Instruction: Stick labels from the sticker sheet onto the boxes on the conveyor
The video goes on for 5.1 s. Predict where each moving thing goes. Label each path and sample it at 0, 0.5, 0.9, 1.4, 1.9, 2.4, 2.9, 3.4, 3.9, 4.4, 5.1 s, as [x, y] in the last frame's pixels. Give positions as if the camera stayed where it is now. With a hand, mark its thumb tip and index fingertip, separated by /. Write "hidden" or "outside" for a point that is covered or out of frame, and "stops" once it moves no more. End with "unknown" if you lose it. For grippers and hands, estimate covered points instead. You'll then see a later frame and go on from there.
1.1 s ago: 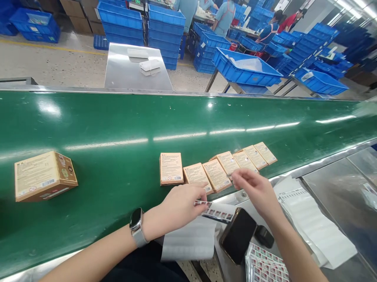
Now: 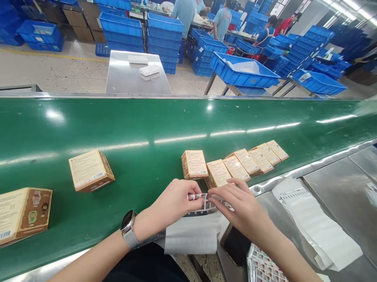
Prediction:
white sticker sheet: [196, 225] [203, 236] [199, 236] [215, 224] [218, 222] [228, 203] [230, 199] [218, 222] [197, 218] [198, 204] [209, 212]
left hand: [201, 202]/[199, 205] [214, 208]/[212, 208] [217, 204]/[214, 204] [227, 192]/[222, 192] [219, 187]/[216, 189] [234, 172]/[235, 172] [242, 169]/[243, 170] [217, 194]/[212, 192] [195, 180]/[194, 188] [208, 169]/[207, 172] [209, 183]/[208, 193]
right hand: [215, 196]/[209, 198] [237, 168]/[237, 172] [233, 164]/[235, 167] [243, 162]/[241, 160] [230, 187]/[222, 185] [248, 143]/[248, 148] [247, 143]/[254, 140] [227, 189]/[219, 182] [213, 187]/[206, 188] [202, 140]/[203, 144] [216, 153]/[212, 148]

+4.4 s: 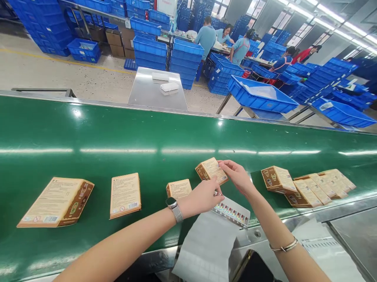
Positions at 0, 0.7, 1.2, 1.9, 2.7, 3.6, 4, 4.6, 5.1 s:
white sticker sheet: [211, 239] [227, 257] [212, 263] [219, 269] [198, 275] [191, 280] outside outside outside
left hand: [224, 198]/[222, 202] [228, 219]/[225, 230] [213, 218]/[204, 235] [235, 236]/[218, 241] [202, 222]/[202, 238] [203, 225]/[191, 238] [187, 230]/[182, 242] [185, 231]/[195, 220] [182, 246]/[176, 260]
right hand: [219, 163]/[218, 167] [236, 184]/[231, 176] [229, 229]/[221, 229] [231, 187]/[232, 188] [214, 227]/[206, 228] [220, 184]/[225, 178] [190, 224]/[186, 220] [200, 188]/[199, 188] [212, 191]/[219, 187]

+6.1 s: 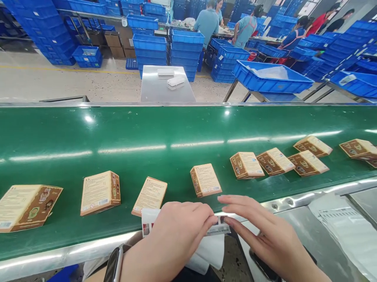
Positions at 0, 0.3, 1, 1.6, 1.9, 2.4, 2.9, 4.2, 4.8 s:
white sticker sheet: [197, 235] [206, 224] [205, 229] [204, 232] [188, 216] [190, 234] [204, 238] [202, 242] [198, 230]
left hand: [212, 219]/[208, 229] [213, 199]/[210, 210] unknown
right hand: [230, 218]/[222, 213] [238, 204]/[234, 206] [237, 165]/[244, 161] [222, 217]/[217, 213] [226, 210]/[223, 213] [224, 185]/[222, 185] [236, 177]/[243, 176] [213, 173]/[215, 174] [206, 216]/[202, 207]

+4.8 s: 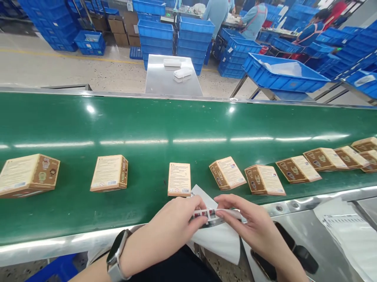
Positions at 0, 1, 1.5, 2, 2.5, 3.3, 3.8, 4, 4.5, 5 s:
white sticker sheet: [212, 226] [198, 237] [206, 239] [153, 239] [158, 231] [162, 225] [133, 228] [135, 227] [145, 236] [141, 226]
left hand: [207, 217]/[204, 219] [192, 222]/[192, 225] [199, 224]/[198, 228] [154, 220]/[151, 231] [162, 212]/[157, 216] [156, 217]/[155, 218] [134, 215]/[132, 225] [133, 212]/[132, 219] [147, 216]/[143, 218] [138, 210]/[139, 213]
right hand: [219, 211]/[216, 202] [209, 177]/[208, 179] [206, 213]/[203, 205] [167, 226]/[157, 228] [180, 167]/[182, 167] [168, 194]/[170, 186] [140, 213]/[134, 217] [144, 208]/[139, 213] [155, 166]/[159, 168] [150, 183]/[152, 174]

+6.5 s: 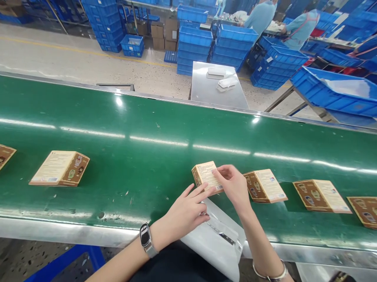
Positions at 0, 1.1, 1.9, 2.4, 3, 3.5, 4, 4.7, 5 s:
white sticker sheet: [215, 237] [120, 222] [107, 236] [98, 245] [49, 256] [49, 252] [59, 254] [19, 270] [24, 266]
left hand: [210, 219]/[204, 220] [100, 213]/[102, 219] [99, 222]/[98, 229] [82, 225]/[88, 236] [34, 239]/[48, 249] [47, 216]/[44, 227] [61, 219]/[58, 230] [20, 243]/[42, 242] [36, 247]/[44, 247]
right hand: [213, 168]/[218, 169] [123, 202]/[125, 202] [97, 172]/[107, 174] [91, 201]/[95, 196] [42, 231]/[38, 239] [62, 172]/[72, 177] [74, 175]/[90, 173] [21, 239]/[19, 235] [24, 238]/[23, 242]

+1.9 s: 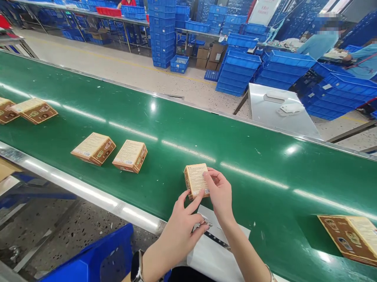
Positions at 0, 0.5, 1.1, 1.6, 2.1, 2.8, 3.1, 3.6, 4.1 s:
white sticker sheet: [218, 243] [234, 254] [203, 250] [169, 241] [178, 246] [170, 253] [168, 250] [176, 248] [186, 250]
left hand: [204, 224]/[202, 231] [209, 225]/[208, 238] [177, 225]/[180, 239] [160, 202]/[158, 212] [170, 209]/[169, 219] [166, 225]/[171, 229] [170, 233]/[172, 234] [166, 221]/[166, 224] [181, 224]/[179, 228]
right hand: [206, 172]/[206, 176] [228, 203]/[223, 198] [196, 221]/[190, 227] [173, 164]/[173, 170] [181, 169]/[187, 170] [171, 221]/[166, 217] [173, 222]/[167, 225] [179, 178]/[181, 183] [187, 181]/[191, 187]

